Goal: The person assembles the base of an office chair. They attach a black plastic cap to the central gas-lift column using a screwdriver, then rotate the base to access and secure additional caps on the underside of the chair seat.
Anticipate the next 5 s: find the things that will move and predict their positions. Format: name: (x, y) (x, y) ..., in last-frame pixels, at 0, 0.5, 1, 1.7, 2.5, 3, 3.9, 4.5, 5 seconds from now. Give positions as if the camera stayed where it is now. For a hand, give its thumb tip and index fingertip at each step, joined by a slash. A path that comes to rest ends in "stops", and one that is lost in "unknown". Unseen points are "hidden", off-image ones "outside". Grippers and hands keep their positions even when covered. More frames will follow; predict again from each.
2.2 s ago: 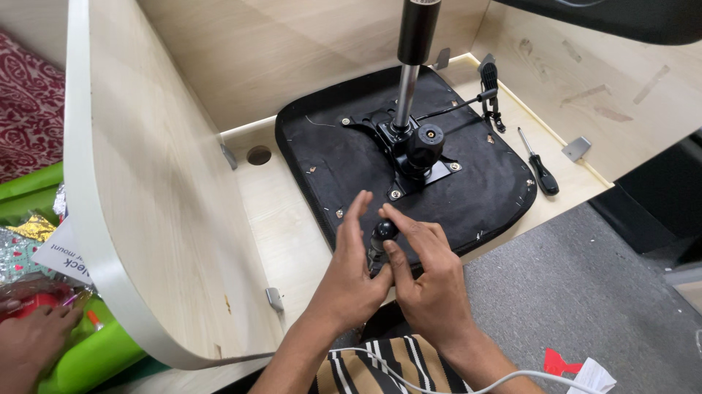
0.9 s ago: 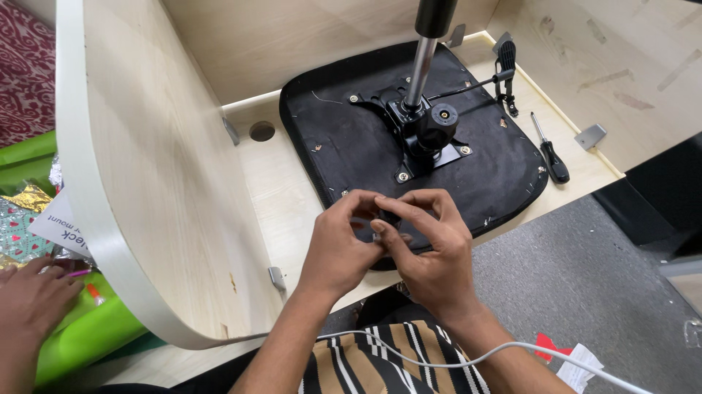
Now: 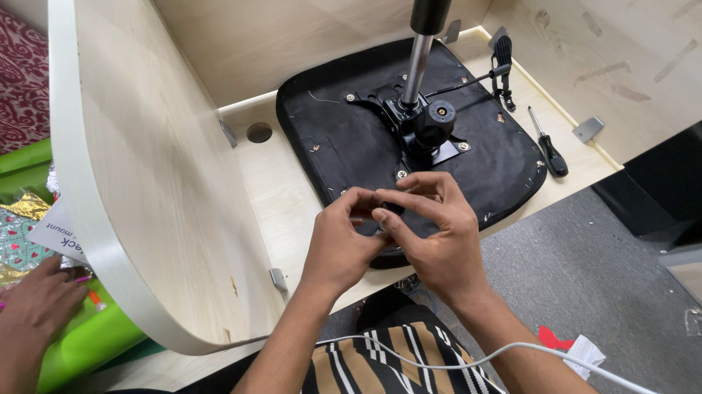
left hand: (393, 226)/(386, 201) (399, 222)/(391, 194) (401, 226)/(392, 197) (396, 219)/(396, 175) (394, 229)/(394, 198) (398, 221)/(401, 186) (395, 228)/(387, 174) (402, 228)/(384, 166) (400, 231)/(381, 174)
right hand: (382, 214)/(381, 187) (385, 214)/(385, 184) (398, 213)/(397, 184) (401, 209)/(394, 182) (401, 211)/(399, 183) (403, 208)/(397, 180) (388, 214)/(384, 190) (400, 215)/(394, 192) (394, 215)/(391, 193)

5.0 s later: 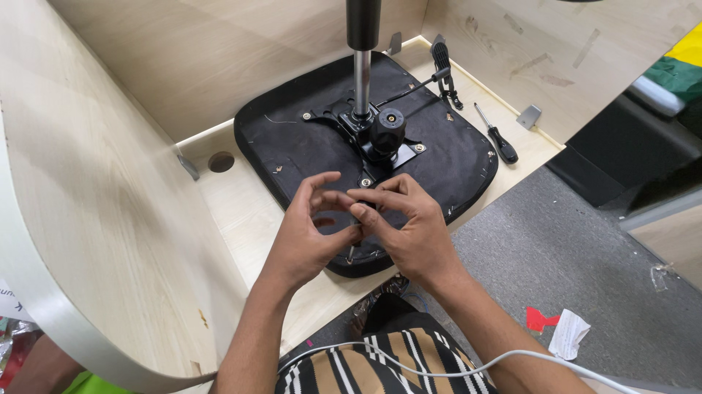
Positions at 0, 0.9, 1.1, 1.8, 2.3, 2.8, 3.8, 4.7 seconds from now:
black-handled screwdriver: (359, 219) (356, 218) (354, 212) (353, 220) (352, 219) (354, 217) (346, 211) (352, 209)
left hand: (365, 229)/(340, 177) (361, 229)/(354, 205) (362, 221)/(358, 199) (359, 234)/(356, 209) (363, 225)/(358, 205) (361, 219)/(358, 199) (353, 218)/(343, 194) (356, 222)/(353, 192)
right hand: (355, 214)/(349, 193) (351, 213)/(347, 186) (358, 205)/(350, 181) (341, 221)/(341, 192) (342, 217)/(339, 194) (350, 211)/(349, 193) (342, 210)/(333, 183) (356, 201)/(351, 176)

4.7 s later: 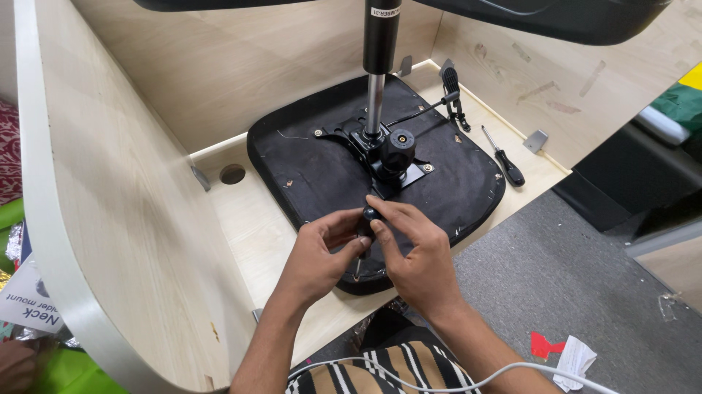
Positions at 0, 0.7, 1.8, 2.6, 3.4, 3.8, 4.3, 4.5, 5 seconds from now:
black-handled screwdriver: (366, 230) (367, 236) (362, 235) (364, 231) (327, 150) (300, 123) (292, 128) stops
left hand: (369, 243)/(367, 213) (375, 248)/(367, 224) (369, 245)/(364, 208) (370, 245)/(367, 224) (338, 163)/(328, 148) (289, 148)/(299, 121) (280, 150)/(289, 126) (281, 151)/(289, 128) (292, 134)/(285, 117)
right hand: (372, 223)/(368, 198) (372, 230)/(369, 211) (370, 230)/(358, 208) (358, 237)/(356, 207) (325, 155)/(321, 122) (298, 119)/(289, 90) (291, 121)/(281, 96) (291, 122)/(282, 98) (290, 113)/(280, 94)

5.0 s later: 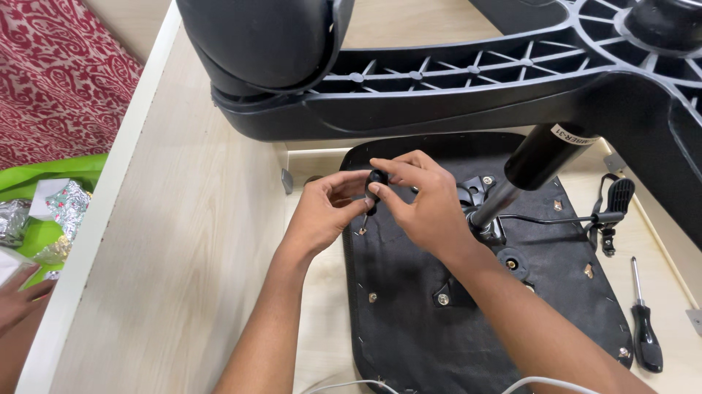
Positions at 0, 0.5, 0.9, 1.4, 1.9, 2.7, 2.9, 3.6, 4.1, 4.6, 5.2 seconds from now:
right hand: (376, 187)/(375, 160) (384, 188)/(375, 164) (387, 186)/(383, 163) (389, 181)/(384, 157) (381, 186)/(376, 163) (379, 184)/(374, 163) (374, 185)/(370, 168) (372, 183)/(357, 161) (368, 181)/(361, 156) (367, 189)/(357, 166) (377, 183)/(373, 166)

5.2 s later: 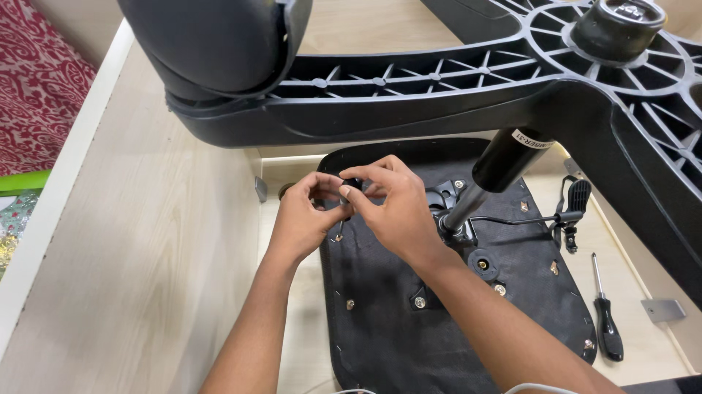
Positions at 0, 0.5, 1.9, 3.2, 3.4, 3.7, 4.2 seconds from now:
left hand: (354, 206)/(344, 186) (351, 201)/(346, 179) (354, 202)/(357, 189) (351, 202)/(346, 177) (352, 199)/(354, 172) (346, 200)/(345, 176) (347, 196)/(341, 170)

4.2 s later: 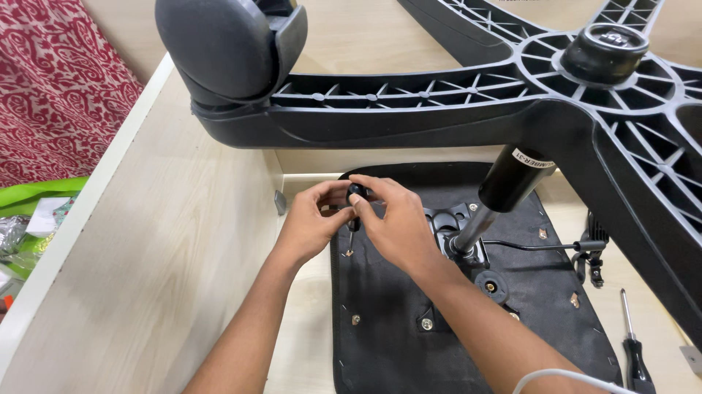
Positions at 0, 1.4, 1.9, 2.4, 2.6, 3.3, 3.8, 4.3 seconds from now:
left hand: (357, 209)/(353, 184) (369, 213)/(369, 186) (366, 212)/(368, 186) (365, 214)/(364, 183) (364, 214)/(358, 186) (367, 219)/(364, 194) (362, 218)/(355, 193) (354, 224)/(356, 188)
right hand: (355, 198)/(354, 176) (366, 200)/(361, 177) (364, 199)/(365, 175) (360, 203)/(355, 176) (349, 209)/(345, 183) (348, 210)/(349, 185) (342, 209)/(343, 182) (335, 212)/(336, 188)

